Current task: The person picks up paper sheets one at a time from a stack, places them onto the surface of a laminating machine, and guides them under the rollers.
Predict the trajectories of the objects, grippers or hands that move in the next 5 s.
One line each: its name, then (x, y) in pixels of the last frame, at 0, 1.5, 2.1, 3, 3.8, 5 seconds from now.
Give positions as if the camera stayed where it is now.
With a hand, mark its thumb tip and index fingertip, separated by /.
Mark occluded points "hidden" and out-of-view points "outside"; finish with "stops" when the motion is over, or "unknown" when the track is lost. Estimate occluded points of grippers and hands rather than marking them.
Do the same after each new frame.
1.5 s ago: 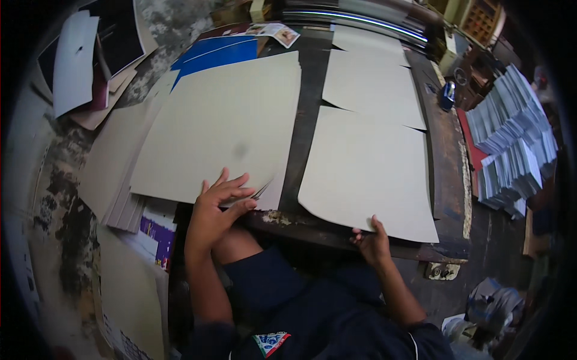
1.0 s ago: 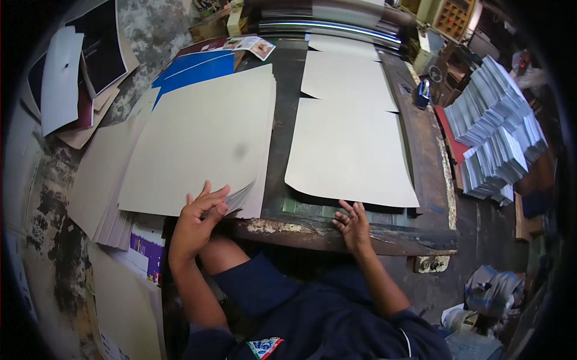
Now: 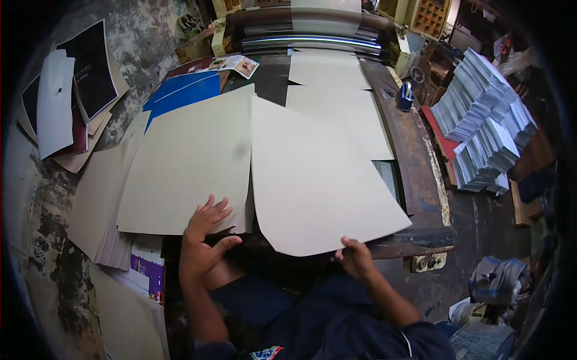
cream paper sheet: (317, 180) (323, 126) stops
cream paper sheet: (191, 162) (323, 197) (337, 214) (340, 186) (333, 60) (333, 60)
cream paper sheet: hidden (195, 168) (195, 168) (188, 163) (322, 175) (348, 204)
cream paper sheet: hidden hidden hidden hidden (171, 172) (212, 158)
left hand: (243, 240)/(232, 213) (244, 239)/(231, 216) (234, 229)/(229, 220) (220, 222)/(224, 229) (272, 268)/(269, 254) (213, 218)/(216, 225)
right hand: (345, 237)/(338, 242) (352, 249)/(343, 255) (345, 274)/(331, 280) (350, 238)/(335, 243) (362, 232)/(351, 229) (343, 252)/(329, 255)

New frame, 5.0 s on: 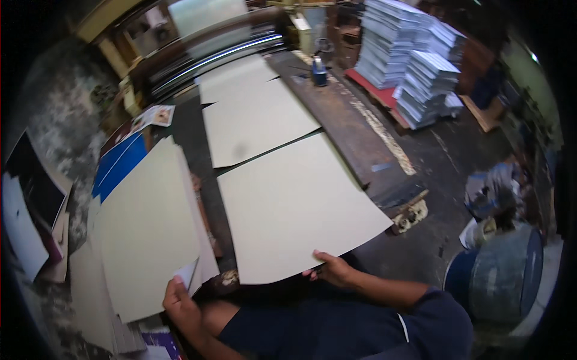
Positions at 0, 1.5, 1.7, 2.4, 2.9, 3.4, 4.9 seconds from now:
cream paper sheet: (293, 207) (166, 92) stops
cream paper sheet: (149, 229) (294, 231) (297, 230) (285, 208) (279, 182) (206, 83) (206, 83)
cream paper sheet: hidden (143, 238) (143, 238) (143, 238) (136, 228) (276, 216) (272, 201)
cream paper sheet: hidden hidden hidden hidden hidden (149, 232) (137, 244)
left hand: (178, 279)/(185, 282) (172, 321)/(185, 321) (200, 296)/(190, 290) (199, 292)/(193, 289) (176, 297)/(185, 290) (217, 304)/(207, 291) (173, 290)/(180, 286)
right hand: (315, 250)/(305, 258) (321, 262)/(314, 266) (325, 269)/(317, 274) (323, 244)/(313, 253) (321, 228)/(316, 227) (313, 243)/(305, 244) (316, 232)/(305, 243)

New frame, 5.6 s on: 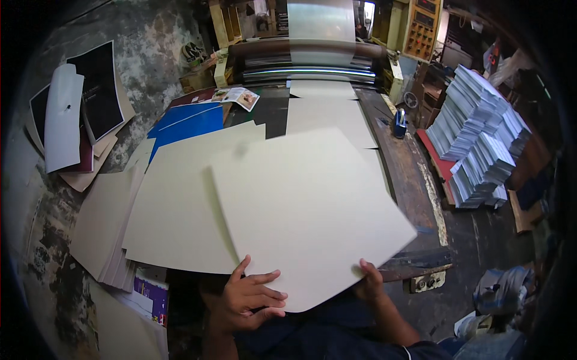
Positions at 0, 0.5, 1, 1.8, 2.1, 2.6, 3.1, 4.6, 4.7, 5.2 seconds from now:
cream paper sheet: (307, 216) (337, 243) (342, 241) (339, 213) (300, 117) stops
cream paper sheet: (179, 202) (179, 202) (179, 202) (197, 191) (251, 202) (324, 238) (341, 243) (300, 181) (328, 89) (328, 89)
cream paper sheet: hidden hidden hidden hidden (197, 195) (197, 195) (197, 195) (198, 197) (194, 200) (186, 206)
left hand: (284, 313)/(277, 302) (229, 260)/(205, 235) (238, 238)/(225, 228) (211, 217)/(218, 232) (269, 270)/(268, 277) (242, 265)/(224, 242) (235, 264)/(219, 241) (245, 268)/(234, 253) (243, 270)/(234, 253) (231, 247)/(219, 235)
right hand: (362, 259)/(348, 252) (351, 282)/(343, 286) (346, 295)/(335, 297) (350, 260)/(339, 262) (363, 254)/(346, 251) (360, 276)/(353, 283) (352, 298)/(340, 305) (356, 242)/(343, 244) (358, 243)/(350, 241) (358, 238)/(351, 232)

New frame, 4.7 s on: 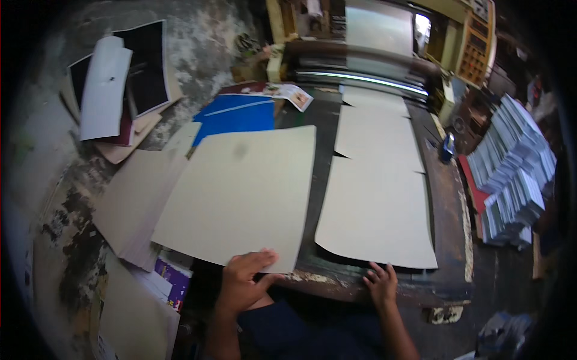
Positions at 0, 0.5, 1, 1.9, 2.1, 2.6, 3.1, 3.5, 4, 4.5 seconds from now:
cream paper sheet: (242, 196) (234, 200) (233, 201) (361, 212) (373, 233) (383, 204) (382, 185) (387, 113) stops
cream paper sheet: hidden hidden hidden (246, 201) (246, 201) (257, 197) (259, 194) (362, 216) (382, 254) (383, 229)
cream paper sheet: hidden hidden hidden hidden hidden hidden hidden (226, 196) (250, 195) (242, 190)
left hand: (279, 276)/(275, 258) (273, 252)/(262, 237) (275, 261)/(263, 253) (296, 286)/(292, 259) (278, 277)/(273, 251) (265, 249)/(263, 248) (264, 256)/(268, 251) (306, 300)/(304, 267) (273, 263)/(269, 252) (224, 235)/(239, 235)
right hand: (391, 265)/(382, 261) (392, 261)/(385, 253) (391, 263)/(380, 257) (373, 259)/(365, 260) (364, 269)/(356, 272) (370, 232)/(361, 236) (376, 220)/(366, 222) (373, 261)/(364, 260) (364, 290)/(354, 292) (371, 263)/(360, 266)

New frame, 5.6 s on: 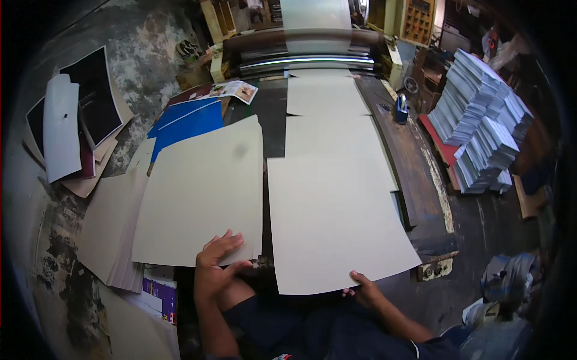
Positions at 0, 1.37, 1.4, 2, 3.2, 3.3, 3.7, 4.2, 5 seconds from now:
cream paper sheet: (338, 225) (323, 118) stops
cream paper sheet: (203, 193) (180, 213) (178, 213) (322, 205) (344, 211) (340, 208) (333, 113) stops
cream paper sheet: hidden hidden hidden (193, 207) (193, 207) (193, 207) (179, 202) (192, 199) (264, 186)
left hand: (253, 267)/(242, 241) (235, 241)/(236, 234) (222, 240)/(229, 233) (295, 300)/(291, 279) (246, 259)/(241, 240) (245, 258)/(240, 239) (246, 262)/(241, 244) (246, 248)/(245, 242) (280, 274)/(279, 272)
right hand: (354, 271)/(345, 275) (362, 230)/(355, 228) (362, 231)/(356, 228) (356, 247)/(348, 243) (353, 249)/(341, 254) (352, 246)/(341, 250) (297, 237)/(286, 218) (224, 137)/(228, 121) (344, 214)/(327, 217)

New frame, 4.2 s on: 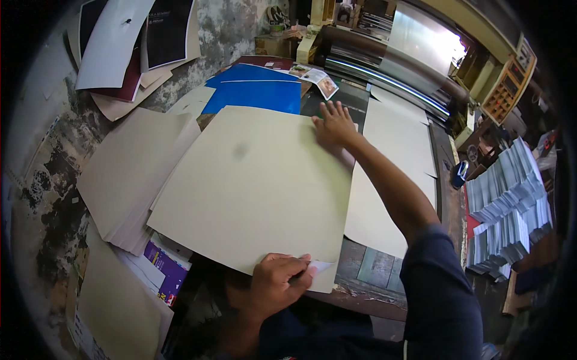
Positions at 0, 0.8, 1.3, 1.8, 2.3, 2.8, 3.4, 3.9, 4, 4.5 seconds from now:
cream paper sheet: (257, 189) (381, 226) (393, 263) (402, 229) (414, 189) stops
cream paper sheet: hidden (224, 209) (224, 209) (302, 202) (436, 254) (403, 276) (423, 283) (449, 288) stops
cream paper sheet: hidden hidden hidden hidden (320, 249) (320, 249) (357, 237) (400, 258) (423, 261) (394, 267)
left hand: (310, 272)/(310, 264) (344, 312)/(342, 308) (317, 280)/(313, 239) (276, 251)/(282, 250) (349, 322)/(340, 318) (308, 290)/(306, 267) (255, 240)/(263, 238) (330, 285)/(326, 286) (341, 308)/(335, 306) (319, 287)/(309, 253)
right hand: (304, 129)/(311, 113) (404, 264)/(381, 257) (366, 299)/(355, 300) (384, 259)/(369, 261) (407, 278)/(381, 267) (379, 306)/(368, 307) (375, 312)/(358, 314) (389, 290)/(370, 288) (400, 292)/(378, 288) (387, 307)/(379, 308)

